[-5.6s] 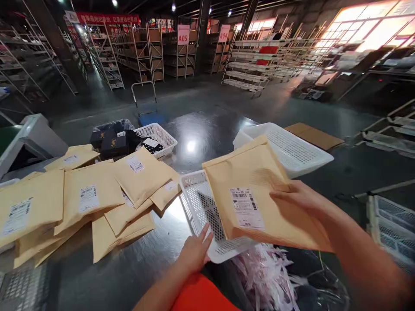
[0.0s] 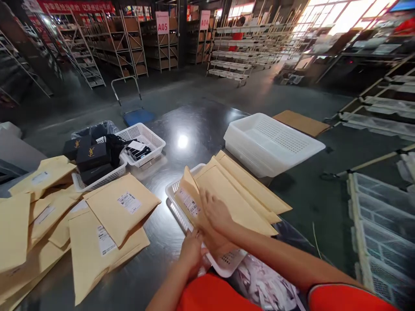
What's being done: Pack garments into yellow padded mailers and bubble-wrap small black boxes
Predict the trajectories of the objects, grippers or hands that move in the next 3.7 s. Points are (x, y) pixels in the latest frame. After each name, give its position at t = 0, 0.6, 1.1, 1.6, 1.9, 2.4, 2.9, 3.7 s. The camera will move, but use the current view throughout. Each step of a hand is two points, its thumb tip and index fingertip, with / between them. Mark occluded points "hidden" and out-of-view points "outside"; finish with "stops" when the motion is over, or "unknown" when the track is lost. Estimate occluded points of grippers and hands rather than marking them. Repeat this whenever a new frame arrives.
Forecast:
yellow padded mailer: (202, 214) (210, 210) (202, 207) (206, 204) stops
yellow padded mailer: (122, 206) (122, 206) (122, 206) (126, 197) (133, 214) (191, 196) (198, 219) (209, 219)
yellow padded mailer: (104, 246) (104, 246) (104, 246) (104, 246) (104, 246) (104, 246) (104, 246) (102, 237)
left hand: (205, 249)/(207, 235) (216, 255)/(206, 246) (190, 236)/(186, 226) (126, 217)/(132, 216) (117, 240)/(115, 231) (169, 243)/(172, 241) (205, 251)/(203, 232) (103, 264)/(96, 265)
right hand: (210, 204)/(199, 192) (203, 222)/(195, 215) (195, 229)/(191, 231) (182, 204)/(184, 203) (184, 189)/(181, 193) (200, 195)/(196, 190) (209, 213)/(203, 206) (197, 207)/(190, 199)

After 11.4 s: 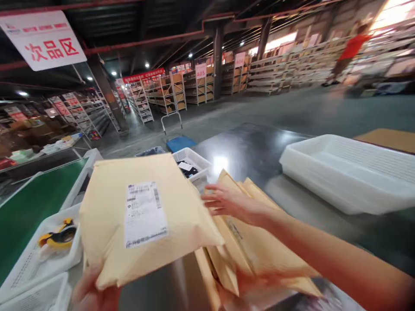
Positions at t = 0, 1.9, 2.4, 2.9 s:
yellow padded mailer: (143, 216) (228, 245) stops
yellow padded mailer: (110, 243) (110, 243) (120, 248) (150, 202)
left hand: (110, 251)/(110, 228) (171, 198)/(170, 192) (134, 213)/(134, 219) (117, 232)/(118, 238)
right hand: (212, 187)/(203, 189) (266, 225)/(261, 208) unknown

